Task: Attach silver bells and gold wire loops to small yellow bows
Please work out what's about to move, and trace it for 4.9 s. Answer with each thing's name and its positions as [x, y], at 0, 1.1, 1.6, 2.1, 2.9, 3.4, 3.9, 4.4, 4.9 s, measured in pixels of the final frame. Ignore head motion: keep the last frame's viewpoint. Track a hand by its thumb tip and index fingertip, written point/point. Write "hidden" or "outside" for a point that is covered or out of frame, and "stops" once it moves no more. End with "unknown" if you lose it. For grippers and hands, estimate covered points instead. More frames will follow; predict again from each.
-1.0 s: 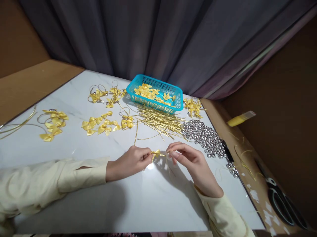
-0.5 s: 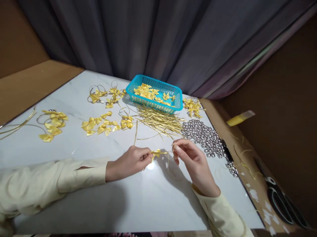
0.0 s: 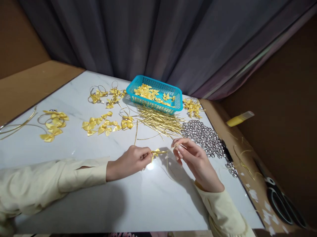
needle with thin thread: [172, 150] [171, 157] [182, 151] [204, 154] [233, 153] [246, 160] [204, 149] [185, 154] [159, 160]
right hand: [179, 147]/[177, 147] [176, 157]/[172, 156] [198, 151]/[185, 155] [231, 152]/[222, 158] [275, 136]/[268, 136] [301, 139]/[301, 154] [205, 147]/[219, 161] [194, 151]/[196, 169] [162, 160]/[164, 173]

